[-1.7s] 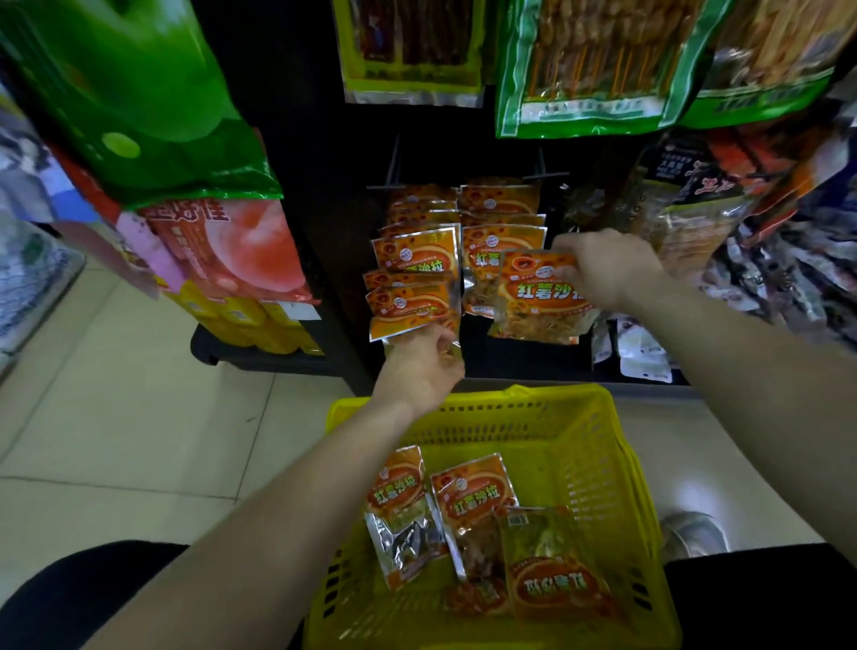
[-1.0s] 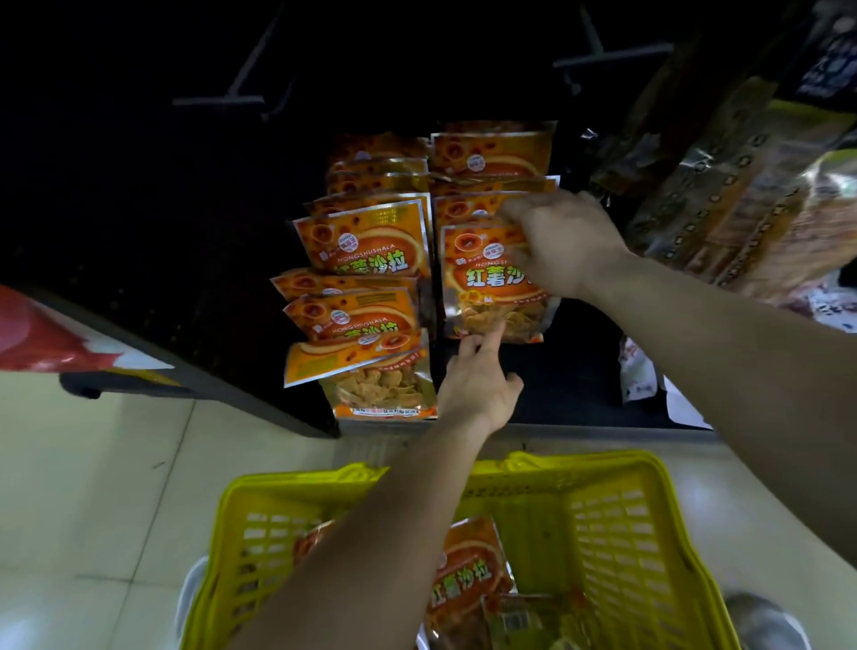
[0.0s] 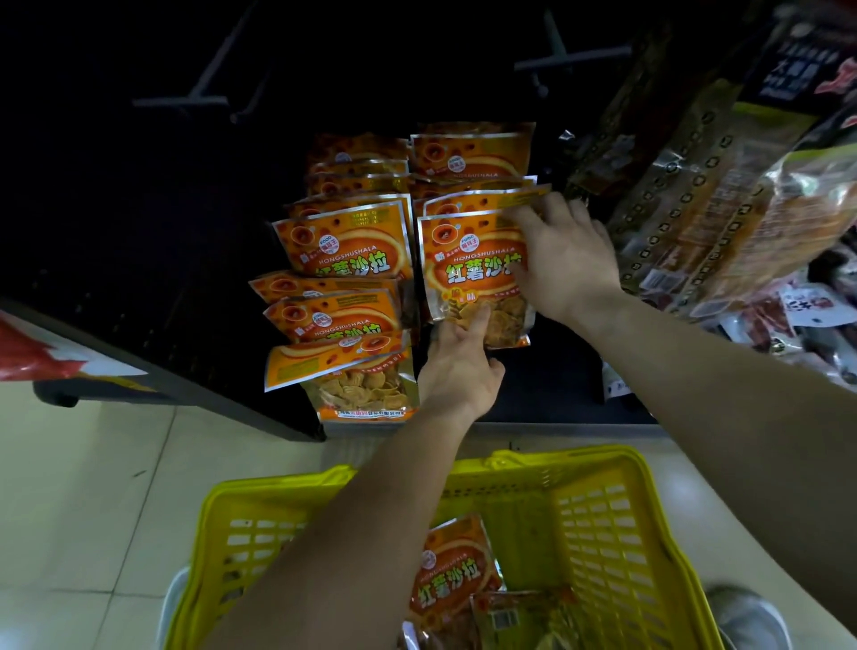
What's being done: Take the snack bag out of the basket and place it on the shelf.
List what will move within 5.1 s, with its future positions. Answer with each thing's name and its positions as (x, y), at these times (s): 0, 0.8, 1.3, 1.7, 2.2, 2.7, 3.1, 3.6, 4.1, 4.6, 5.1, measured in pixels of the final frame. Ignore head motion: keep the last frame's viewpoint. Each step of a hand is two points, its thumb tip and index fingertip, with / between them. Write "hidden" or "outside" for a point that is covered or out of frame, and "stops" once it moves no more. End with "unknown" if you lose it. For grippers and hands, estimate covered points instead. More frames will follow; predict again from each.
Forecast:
orange snack bag: (475, 277) (482, 309) stops
orange snack bag: (528, 622) (528, 622) (528, 622) outside (486, 573) (487, 577) (494, 578) (421, 566) (481, 534) (440, 427) (523, 387)
orange snack bag: (451, 580) (451, 580) (451, 580) (451, 580) (451, 580) (448, 533) (446, 533) (417, 546) (491, 558) (695, 590) (299, 460)
orange snack bag: outside outside outside (330, 649) (344, 635) (352, 619) stops
left hand: (496, 355)/(482, 299) (443, 481)/(426, 410) (381, 630)/(364, 572) (380, 639)/(348, 563) (381, 604)/(370, 577) (432, 569)/(399, 518) (434, 558)/(414, 545) (428, 584)/(418, 602) outside (285, 642)/(213, 624) (255, 477)/(280, 408)
right hand: (520, 263)/(512, 205) (542, 429)/(552, 362) (504, 607)/(511, 544) outside/(507, 601) (515, 583)/(551, 548) outside/(456, 596) outside/(459, 573) outside/(423, 640) outside (579, 573)/(590, 613) (508, 435)/(528, 459)

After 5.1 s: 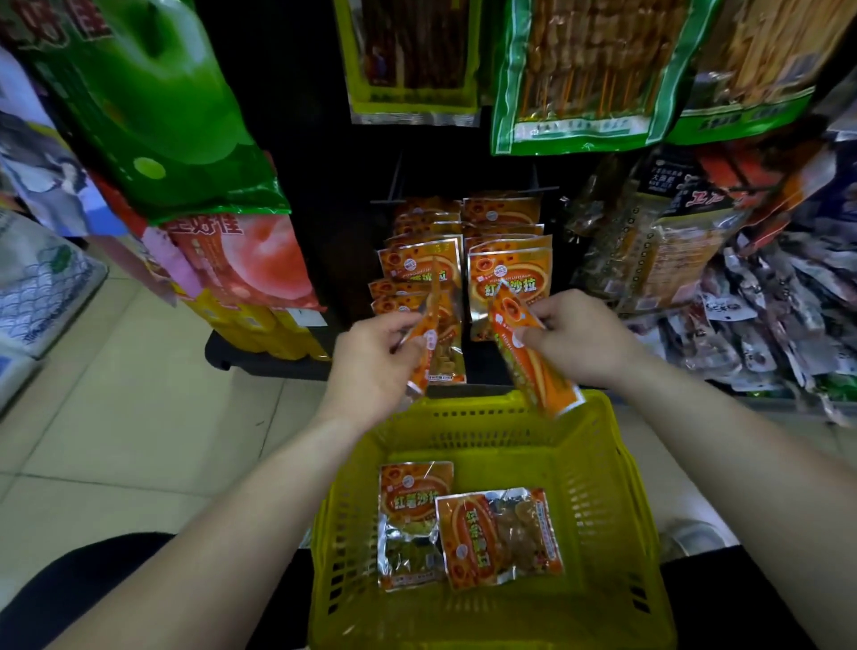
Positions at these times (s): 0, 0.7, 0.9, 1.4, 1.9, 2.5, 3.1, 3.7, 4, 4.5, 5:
orange snack bag: (532, 351) (507, 347) (504, 382) (491, 387) (493, 386) (491, 385) (500, 389) (532, 301) (517, 321) (502, 319) (502, 321)
orange snack bag: (428, 342) (556, 390) (472, 424) (516, 309) hidden hidden hidden hidden hidden hidden hidden
left hand: (422, 334)/(428, 314) (493, 361)/(511, 343) (477, 340)/(460, 296) (457, 327)/(451, 310) (453, 319)/(447, 314) (459, 323)/(452, 324) (478, 336)/(472, 329) (468, 366)/(461, 351) (504, 366)/(500, 355) (521, 367)/(513, 340) (512, 367)/(504, 340)
right hand: (514, 330)/(523, 344) (519, 326)/(516, 343) (510, 348)/(503, 365) (527, 344)/(527, 326) (532, 324)/(526, 318) (535, 329)/(523, 325) (507, 340)/(506, 333) (545, 263)/(536, 251) (522, 289)/(515, 281) (508, 292)/(501, 277) (516, 302)/(521, 263)

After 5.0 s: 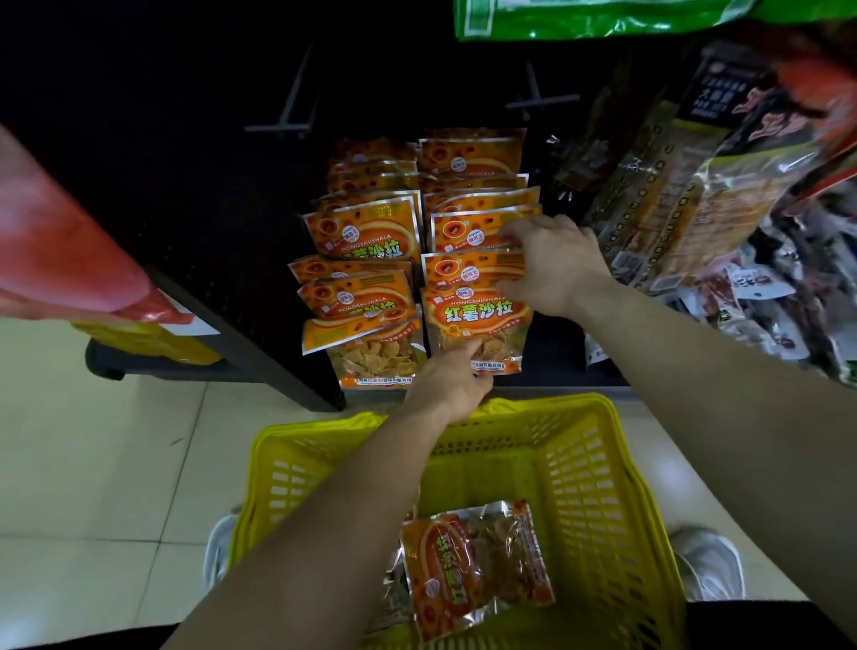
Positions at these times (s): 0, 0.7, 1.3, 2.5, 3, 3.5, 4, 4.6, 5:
orange snack bag: (392, 590) (392, 590) (374, 557) (398, 559) (392, 561) outside (329, 514) (339, 420) (351, 499)
orange snack bag: (477, 567) (477, 567) (469, 564) (443, 528) (431, 521) outside (548, 458) (454, 364) (404, 422)
left hand: (491, 370)/(479, 332) (420, 499)/(406, 455) (400, 555)/(373, 493) (411, 508)/(406, 496) (420, 501)/(413, 493) (420, 565)/(397, 593) (356, 359)/(367, 370) (337, 328)/(296, 273) (338, 318)/(353, 288)
right hand: (496, 285)/(501, 230) (531, 460)/(529, 420) (492, 553)/(498, 518) (463, 520)/(485, 515) (460, 502)/(468, 484) (504, 523)/(581, 592) (547, 326)/(560, 337) (480, 317)/(468, 292) (428, 399)/(369, 368)

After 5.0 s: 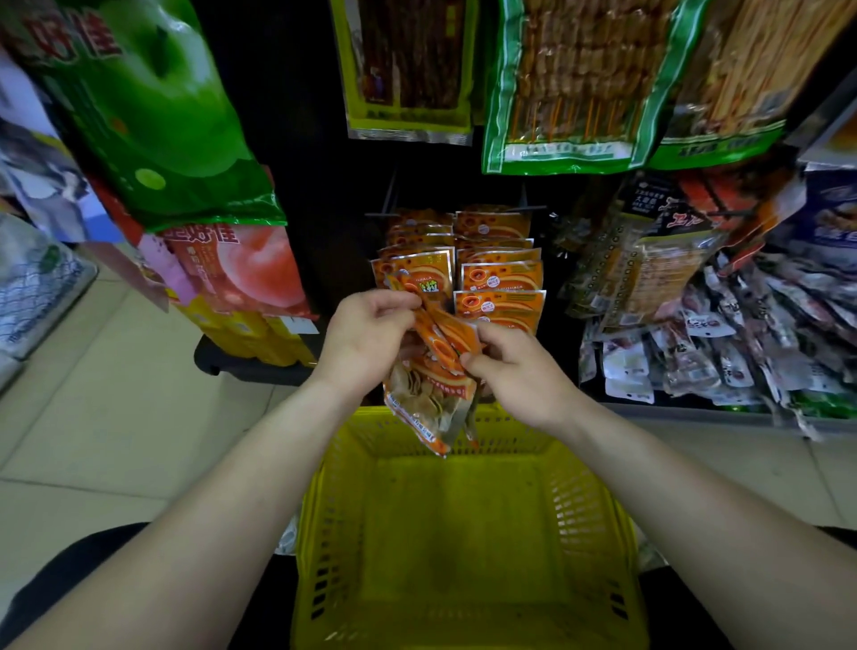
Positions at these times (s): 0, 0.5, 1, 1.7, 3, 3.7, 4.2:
orange snack bag: (445, 369) (432, 366) (473, 367) (466, 368) (521, 346) (499, 347) (496, 342)
left hand: (414, 314)/(420, 300) (451, 319)/(429, 300) (428, 309)/(424, 302) (429, 306)/(422, 297) (452, 330)/(437, 302) (488, 370)/(496, 375) (489, 366)/(496, 367)
right hand: (458, 355)/(432, 334) (438, 362)/(428, 319) (499, 313)/(480, 310) (497, 310)/(484, 298) (524, 319)/(527, 308) (500, 317)/(495, 305) (493, 314)/(493, 303)

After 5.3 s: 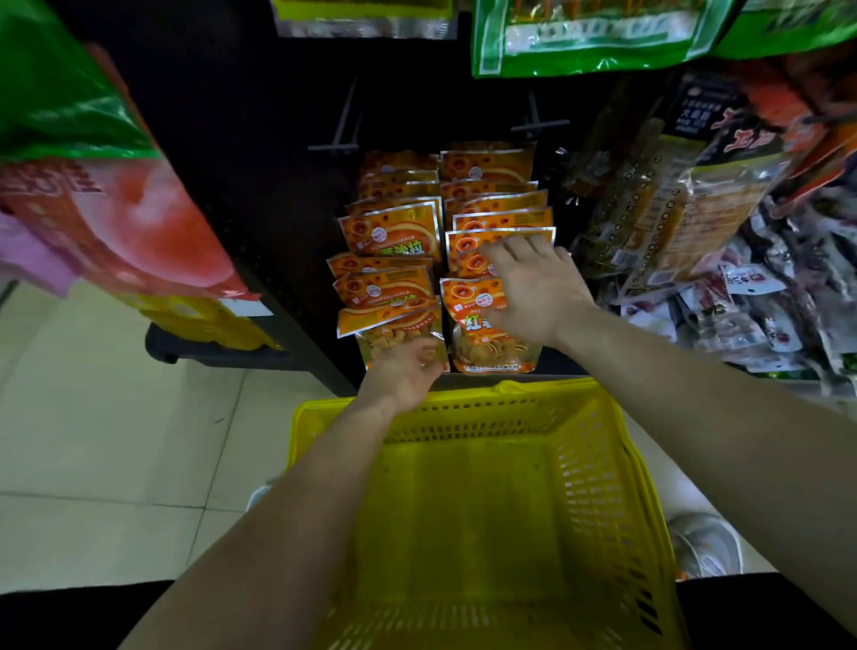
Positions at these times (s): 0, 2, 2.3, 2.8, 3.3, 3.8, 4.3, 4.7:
orange snack bag: (475, 252) (475, 252) (475, 252) (475, 252) (475, 252) (499, 256) (506, 263) (522, 267)
orange snack bag: (396, 331) (381, 313) (374, 315) (380, 318) (374, 325) (406, 307) stops
left hand: (442, 361)/(439, 344) (421, 361)/(401, 322) (414, 359)/(402, 325) (410, 370)/(410, 333) (421, 360)/(421, 332) (502, 347)/(499, 310) (478, 345)/(479, 315) (497, 305)/(488, 217)

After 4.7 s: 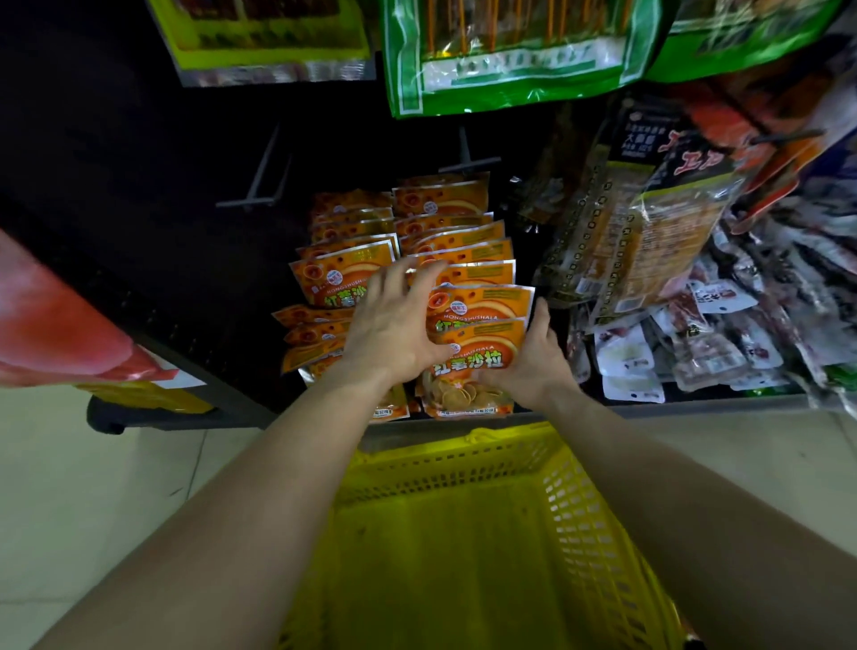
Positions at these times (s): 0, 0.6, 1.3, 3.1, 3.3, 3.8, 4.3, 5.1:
orange snack bag: (479, 308) (473, 302) (452, 331) (452, 331) (452, 331) (433, 310) (432, 309) (416, 310)
orange snack bag: (471, 366) (460, 369) (457, 401) (457, 401) (451, 394) (463, 364) stops
left hand: (458, 349)/(440, 256) (470, 323)/(448, 238) (439, 224)/(434, 205) (393, 360)/(379, 319) (400, 385)/(386, 371) (446, 408)/(436, 360) (452, 407)/(440, 358) (424, 406)/(415, 361)
right hand: (470, 374)/(541, 295) (463, 324)/(532, 255) (466, 240)/(482, 233) (433, 467)/(435, 407) (465, 428)/(460, 414) (466, 341)/(457, 286) (460, 344)/(454, 273) (419, 352)/(419, 280)

